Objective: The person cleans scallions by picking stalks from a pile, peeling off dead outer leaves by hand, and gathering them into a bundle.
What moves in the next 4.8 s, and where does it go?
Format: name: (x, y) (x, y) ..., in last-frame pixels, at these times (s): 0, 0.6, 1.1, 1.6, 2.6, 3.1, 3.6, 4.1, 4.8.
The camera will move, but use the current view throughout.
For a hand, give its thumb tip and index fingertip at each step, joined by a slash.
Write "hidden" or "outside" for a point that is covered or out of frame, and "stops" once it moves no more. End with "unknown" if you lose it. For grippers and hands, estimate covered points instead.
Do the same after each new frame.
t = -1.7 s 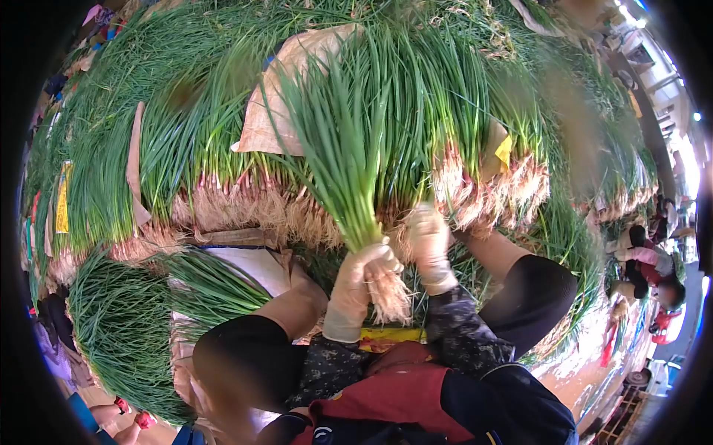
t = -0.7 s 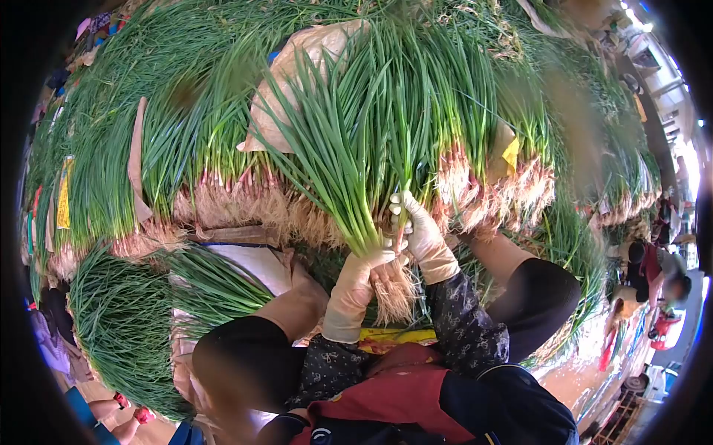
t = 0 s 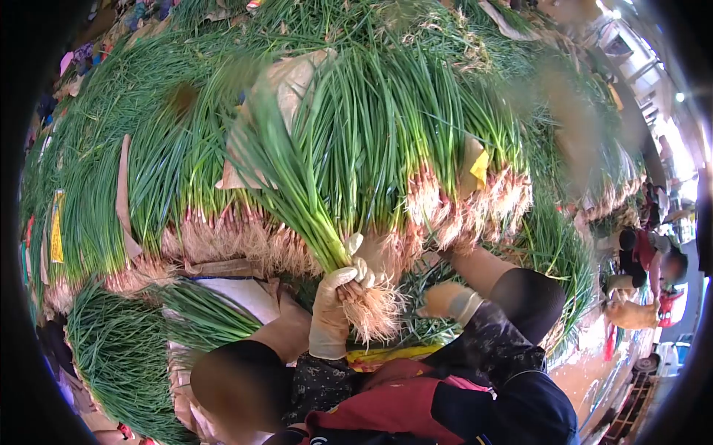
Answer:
bundle of green scallions: (312, 222) (322, 214) (354, 223) (355, 212) (358, 211) (368, 207) (368, 221) (377, 216) (366, 208)
left hand: (352, 272)/(362, 248) (369, 261)/(371, 252) (395, 268)/(399, 264) (388, 261)/(398, 246) (396, 253)/(399, 248) (411, 254)/(413, 248) (410, 271)/(414, 267) (401, 263)/(410, 248) (403, 251)/(409, 242)
right hand: (418, 297)/(428, 295) (428, 196)/(434, 197) (404, 230)/(391, 236) (439, 266)/(447, 265) (577, 244)/(581, 242) (428, 215)/(431, 225) (411, 224)/(407, 225) (436, 231)/(431, 236) (431, 209)/(436, 216)

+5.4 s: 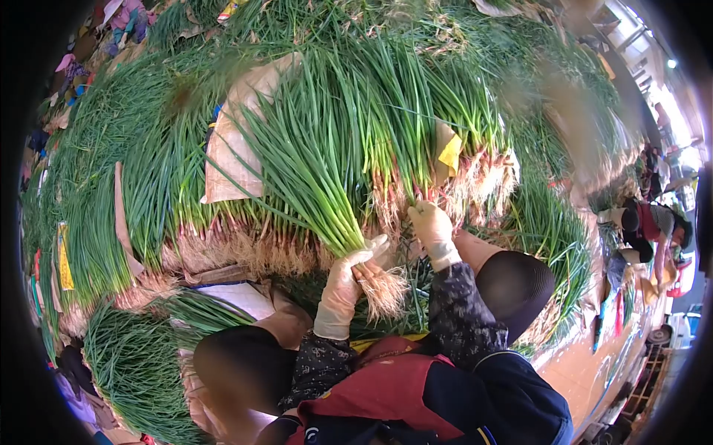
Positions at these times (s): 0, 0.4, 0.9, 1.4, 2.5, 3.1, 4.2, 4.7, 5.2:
bundle of green scallions: (330, 212) (331, 219) (305, 211) (325, 214) (286, 208) (320, 213) (318, 215) (293, 202) (321, 208)
left hand: (367, 253)/(375, 245) (370, 262)/(376, 258) (346, 251)/(352, 237) (367, 257)/(373, 261) (327, 249)/(338, 224) (358, 252)/(368, 241) (359, 267)/(367, 267) (344, 245)/(351, 234) (367, 257)/(372, 254)
right hand: (410, 213)/(415, 215) (388, 227)/(391, 230) (382, 165)/(392, 172) (367, 225)/(372, 230) (390, 194)/(398, 203) (364, 220)/(355, 218) (411, 203)/(410, 206) (374, 167)/(383, 174) (365, 221)/(371, 221)

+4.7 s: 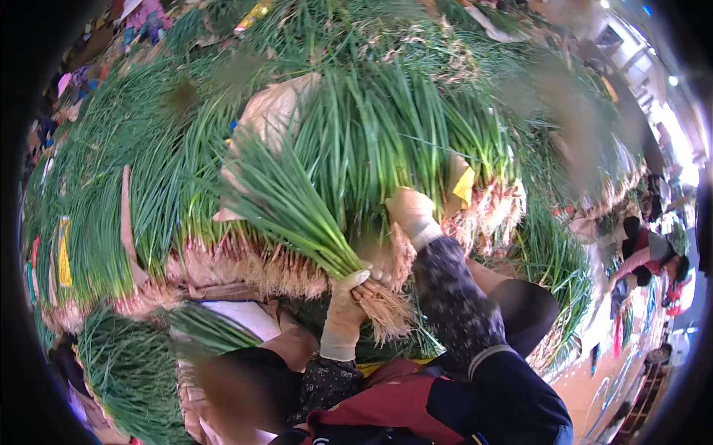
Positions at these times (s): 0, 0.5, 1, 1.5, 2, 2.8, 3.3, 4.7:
bundle of green scallions: (313, 230) (339, 236) (347, 243) (320, 235) (327, 236) (342, 245) (332, 231) (337, 245)
left hand: (363, 275)/(370, 264) (383, 286)/(387, 283) (374, 295)/(386, 290) (365, 277)/(377, 264) (368, 282)/(379, 273) (367, 292)/(377, 279) (369, 282)/(375, 270) (375, 289)/(386, 281)
right hand: (390, 197)/(399, 205) (382, 251)/(386, 251) (423, 250)/(415, 259) (394, 188)/(402, 191) (410, 224)/(416, 226) (394, 232)/(389, 221) (519, 218)/(511, 211) (381, 256)/(378, 246)

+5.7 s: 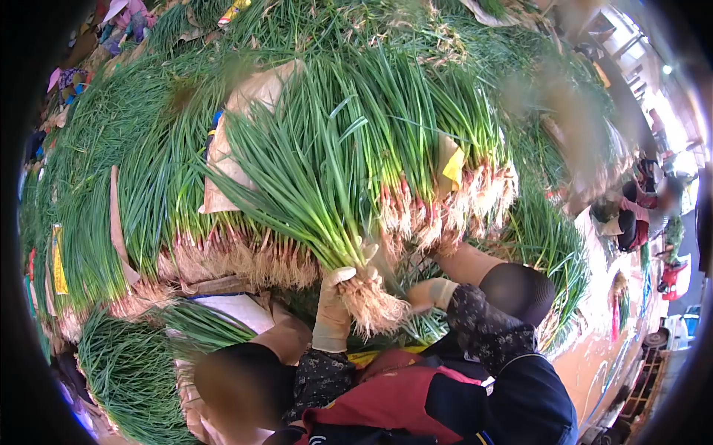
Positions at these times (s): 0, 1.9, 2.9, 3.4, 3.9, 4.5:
bundle of green scallions: (322, 225) (317, 219) (325, 224) (324, 234) (327, 235) (336, 235)
left hand: (353, 268)/(366, 253) (356, 264)/(365, 254) (358, 265)/(366, 254) (353, 278)/(370, 261) (358, 278)/(370, 262) (365, 282)/(375, 277)
right hand: (399, 304)/(401, 292) (497, 168)/(486, 158) (374, 250)/(370, 240) (368, 226)/(355, 228) (432, 243)/(438, 245) (367, 231)/(365, 240)

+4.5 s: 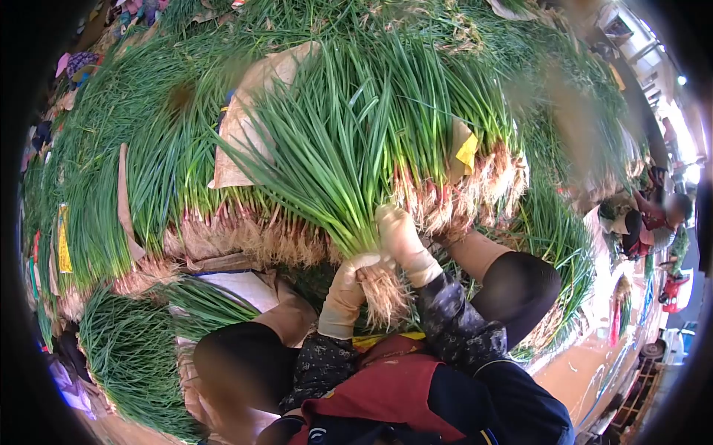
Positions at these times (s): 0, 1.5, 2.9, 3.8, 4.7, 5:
bundle of green scallions: (346, 211) (328, 193) (322, 196) (345, 205) (355, 206) (357, 207)
left hand: (374, 261)/(384, 256) (358, 238)/(368, 227) (348, 239)/(361, 224) (365, 246)/(381, 237) (377, 262)/(390, 254) (381, 258)/(393, 258)
right hand: (379, 209)/(376, 218) (409, 146)/(413, 150) (426, 278)/(432, 276) (428, 254)/(433, 256) (393, 204)/(387, 209) (394, 209)/(391, 211)

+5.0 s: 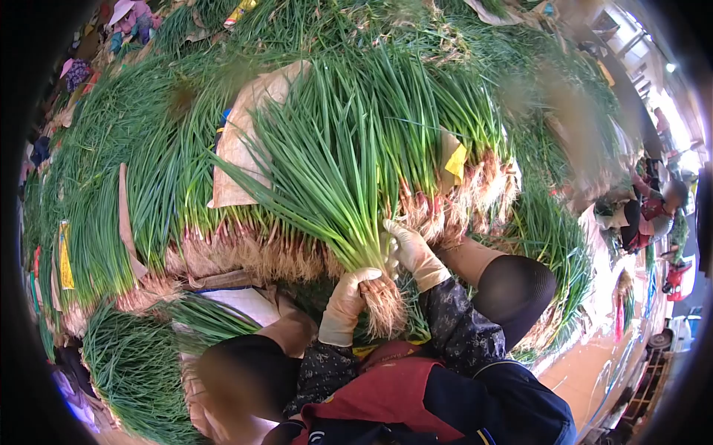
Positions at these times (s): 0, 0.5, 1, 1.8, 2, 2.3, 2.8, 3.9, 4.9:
bundle of green scallions: (351, 221) (359, 225) (310, 222) (336, 221) (342, 221) (338, 222) (318, 221) (333, 224) (320, 217)
left hand: (375, 269)/(387, 269) (384, 275)/(397, 269) (348, 257)/(356, 240) (363, 263)/(377, 249) (360, 265)/(375, 250) (359, 261)/(374, 257) (336, 264)/(357, 231) (353, 266)/(371, 250) (329, 263)/(354, 232)
right hand: (386, 222)/(383, 224) (409, 209)/(405, 213) (388, 193)/(397, 199) (416, 255)/(425, 254) (378, 251)/(380, 239) (379, 250)/(387, 252) (412, 203)/(420, 210) (423, 273)/(431, 272) (400, 189)/(406, 194)

